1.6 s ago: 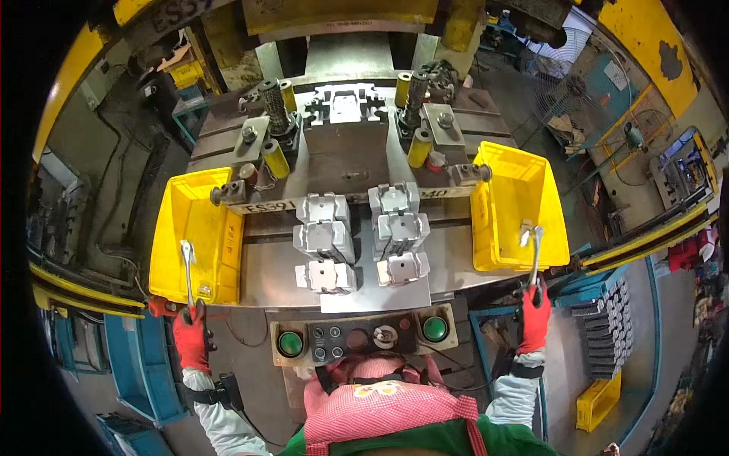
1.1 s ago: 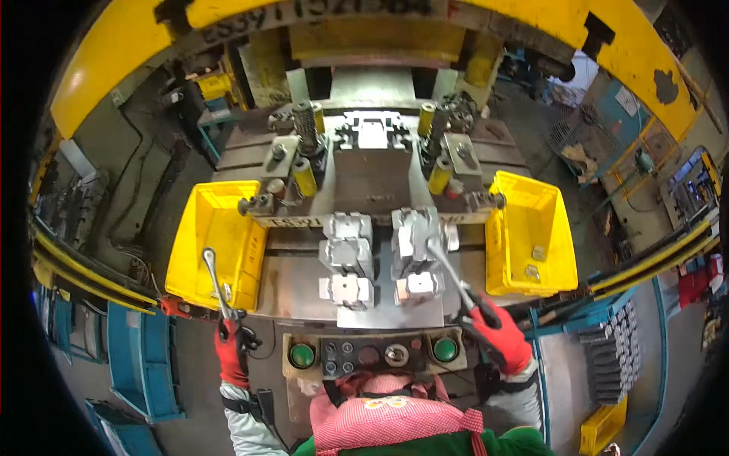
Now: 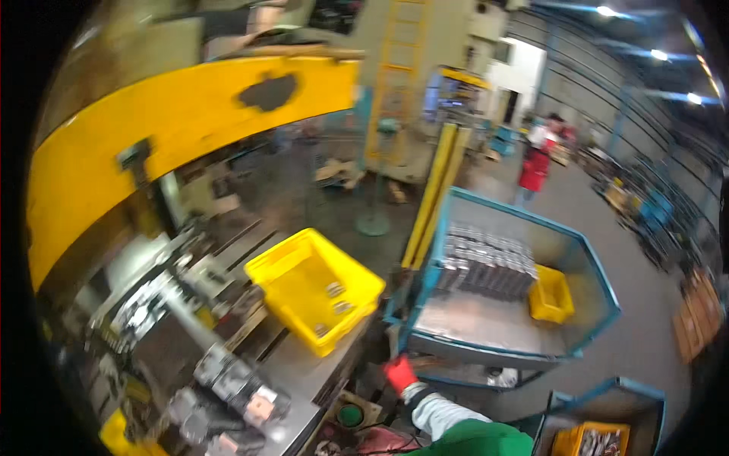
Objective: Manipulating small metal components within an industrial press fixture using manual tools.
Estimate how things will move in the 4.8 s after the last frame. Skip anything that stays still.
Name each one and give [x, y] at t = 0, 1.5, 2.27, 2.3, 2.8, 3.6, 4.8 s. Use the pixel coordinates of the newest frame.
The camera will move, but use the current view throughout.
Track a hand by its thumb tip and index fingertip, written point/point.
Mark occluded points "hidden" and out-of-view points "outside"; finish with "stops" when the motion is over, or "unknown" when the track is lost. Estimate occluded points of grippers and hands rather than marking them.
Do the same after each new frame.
metal magnetic pickup wand: hidden outside [125, 381] [125, 367] [116, 384] outside outside
metal magnetic pickup wand: [394, 340] [358, 388] [209, 295] [194, 302] [230, 268] [249, 366] [412, 356]
flat notched metal blank: [262, 405] [262, 405] [262, 405] [262, 405] [262, 405] [217, 354] [156, 303]
left hand: outside outside [151, 427]/[148, 426] [142, 397]/[145, 400] [141, 411]/[138, 406] outside outside
right hand: [383, 364]/[395, 359] [361, 413]/[369, 397] [260, 334]/[251, 313] [230, 335]/[218, 310] [256, 311]/[251, 286] [286, 387]/[273, 371] [403, 370]/[413, 357]

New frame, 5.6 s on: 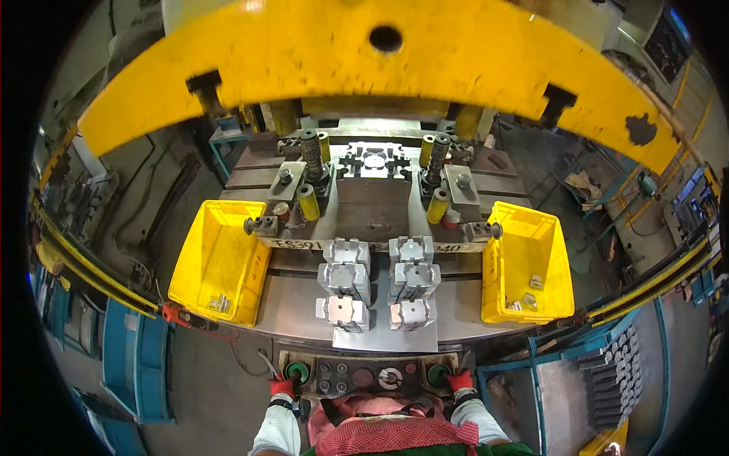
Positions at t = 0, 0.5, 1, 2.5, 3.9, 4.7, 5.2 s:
metal magnetic pickup wand: [269, 364] [263, 367] [185, 337] [223, 302] [247, 340] [272, 360] [270, 354]
metal magnetic pickup wand: [465, 360] [458, 357] [561, 328] [448, 301] [372, 177] [478, 361] [465, 359]
flat notched metal blank: [412, 310] [412, 310] [412, 310] [423, 271] [368, 162] [378, 160] [378, 160]
left hand: [300, 376]/[280, 375] [290, 378]/[273, 376] [210, 362]/[199, 356] [234, 339]/[243, 334] [260, 374]/[261, 369] [296, 377]/[283, 372] [300, 372]/[270, 368]
right hand: [443, 376]/[465, 370] [437, 374]/[459, 367] [543, 339]/[548, 336] [461, 342]/[460, 321] [367, 198]/[383, 187] [464, 373]/[477, 368] [445, 375]/[465, 370]

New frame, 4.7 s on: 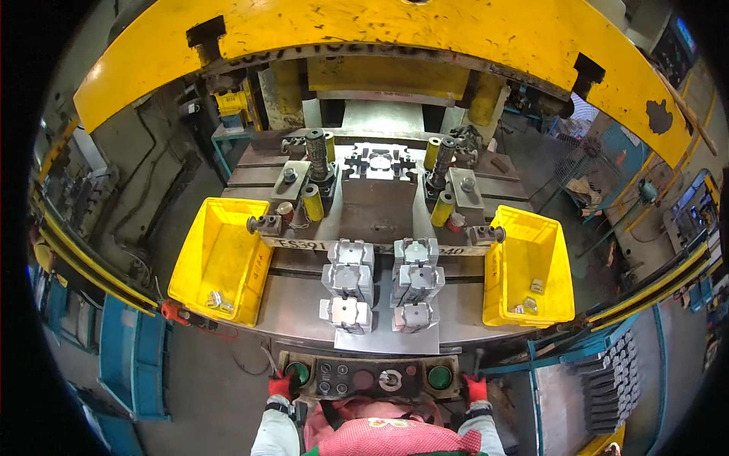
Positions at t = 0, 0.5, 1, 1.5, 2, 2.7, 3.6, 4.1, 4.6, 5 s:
metal magnetic pickup wand: [271, 361] [270, 355] [264, 355] [253, 363] [342, 174] [216, 287] [253, 300] [254, 330] [266, 366] [271, 361]
metal magnetic pickup wand: [477, 364] [464, 362] [459, 357] [486, 363] [422, 180] [543, 296] [395, 177] [383, 170] [551, 255] [473, 361]
flat notched metal blank: [416, 313] [416, 313] [416, 313] [416, 313] [416, 313] [416, 313] [381, 163] stops
left hand: [295, 378]/[283, 373] [300, 373]/[269, 369] [292, 374]/[266, 370] [271, 378]/[271, 382] [337, 203]/[334, 210] [227, 321]/[223, 331] [266, 341]/[272, 331] [273, 366]/[276, 360] [289, 395]/[271, 387] [296, 380]/[280, 372]
right hand: [464, 376]/[476, 370] [445, 377]/[464, 373] [438, 375]/[456, 371] [477, 372]/[481, 374] [426, 215]/[428, 199] [536, 324]/[534, 320] [397, 207]/[399, 207] [376, 188]/[385, 187] [530, 293]/[535, 280] [457, 376]/[469, 372]

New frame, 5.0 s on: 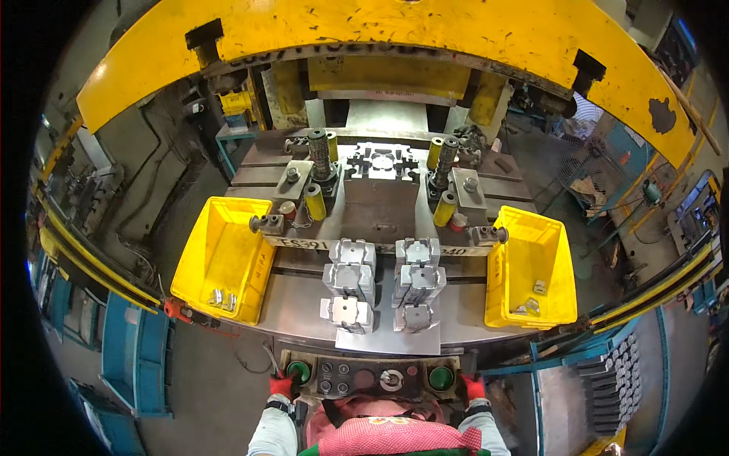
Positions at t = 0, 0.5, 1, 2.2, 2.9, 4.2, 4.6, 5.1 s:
metal magnetic pickup wand: [272, 359] [267, 357] [266, 356] [362, 166] [213, 291] [259, 343] [260, 342] [256, 349]
metal magnetic pickup wand: [475, 363] [465, 361] [462, 360] [393, 164] [433, 336] [393, 168] [389, 162] [418, 159]
flat notched metal blank: [417, 316] [417, 316] [417, 316] [417, 316] [417, 316] [381, 162] stops
left hand: [297, 378]/[281, 370] [294, 373]/[271, 370] [295, 373]/[276, 369] [364, 183]/[360, 190] [224, 327]/[227, 332] [278, 380]/[270, 372] [276, 376]/[273, 372] [273, 379]/[266, 373]
right hand: [458, 377]/[471, 373] [444, 377]/[462, 374] [442, 377]/[461, 374] [402, 183]/[403, 183] [456, 373]/[460, 350] [387, 186]/[399, 183] [378, 184]/[399, 175] [425, 187]/[422, 186]

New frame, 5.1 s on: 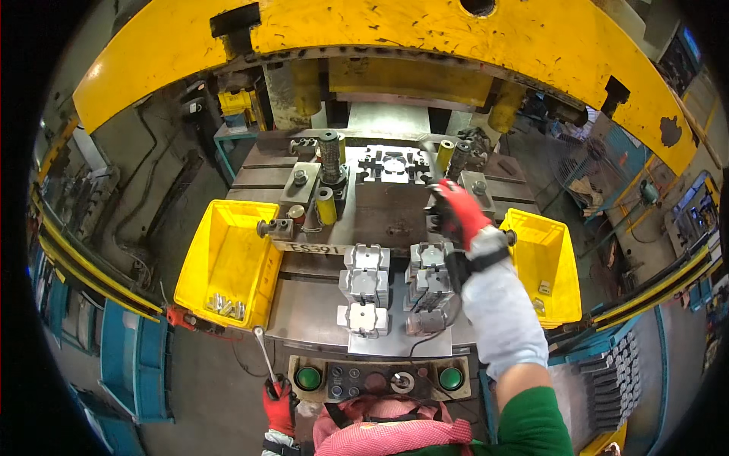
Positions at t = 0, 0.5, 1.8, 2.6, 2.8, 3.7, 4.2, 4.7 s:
metal magnetic pickup wand: [267, 355] [282, 362] [269, 365] [378, 169] [326, 181] [224, 308] [257, 334] [277, 344]
metal magnetic pickup wand: [433, 163] [502, 368] [462, 359] [406, 169] [478, 183] [467, 294] [399, 173] [403, 173]
flat notched metal blank: [428, 321] [428, 321] [428, 321] [428, 321] [428, 321] [440, 270] [388, 160] [389, 159]
left hand: [285, 385]/[277, 379] [301, 377]/[290, 379] [297, 380]/[277, 374] [382, 187]/[380, 195] [335, 220]/[331, 217] [238, 345]/[248, 348] [278, 370]/[279, 369] [290, 379]/[292, 377]
right hand: [441, 191]/[436, 190] [487, 378]/[499, 374] [456, 373]/[469, 370] [415, 188]/[415, 185] [486, 228]/[490, 209] [482, 334]/[478, 318] [397, 193]/[401, 191] [404, 192]/[403, 193]

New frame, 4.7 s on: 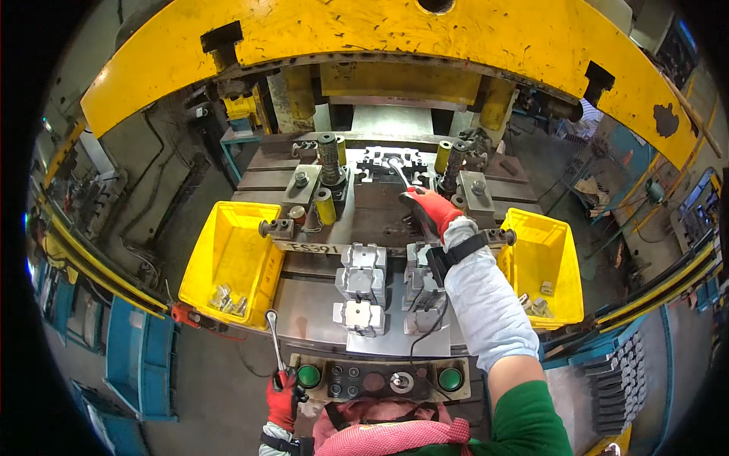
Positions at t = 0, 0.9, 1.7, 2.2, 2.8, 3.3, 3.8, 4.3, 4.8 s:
metal magnetic pickup wand: [277, 341] [268, 355] [266, 353] [264, 348] [264, 358] [280, 344] [269, 373] [274, 357] [276, 355]
metal magnetic pickup wand: [401, 174] [401, 175] [405, 175] [414, 181] [403, 176] [399, 177] [555, 358] [464, 361] [472, 361]
left hand: [289, 375]/[291, 375] [287, 388]/[279, 383] [287, 387]/[279, 383] [286, 384]/[275, 377] [285, 392]/[272, 383] [296, 381]/[285, 373] [291, 387]/[286, 388] [304, 375]/[272, 374] [307, 378]/[278, 370]
right hand: [402, 192]/[401, 194] [410, 189]/[405, 187] [409, 197]/[409, 194] [429, 207]/[420, 200] [409, 194]/[404, 195] [405, 188]/[398, 190] [529, 368]/[540, 367] [448, 378]/[467, 370] [451, 377]/[472, 372]

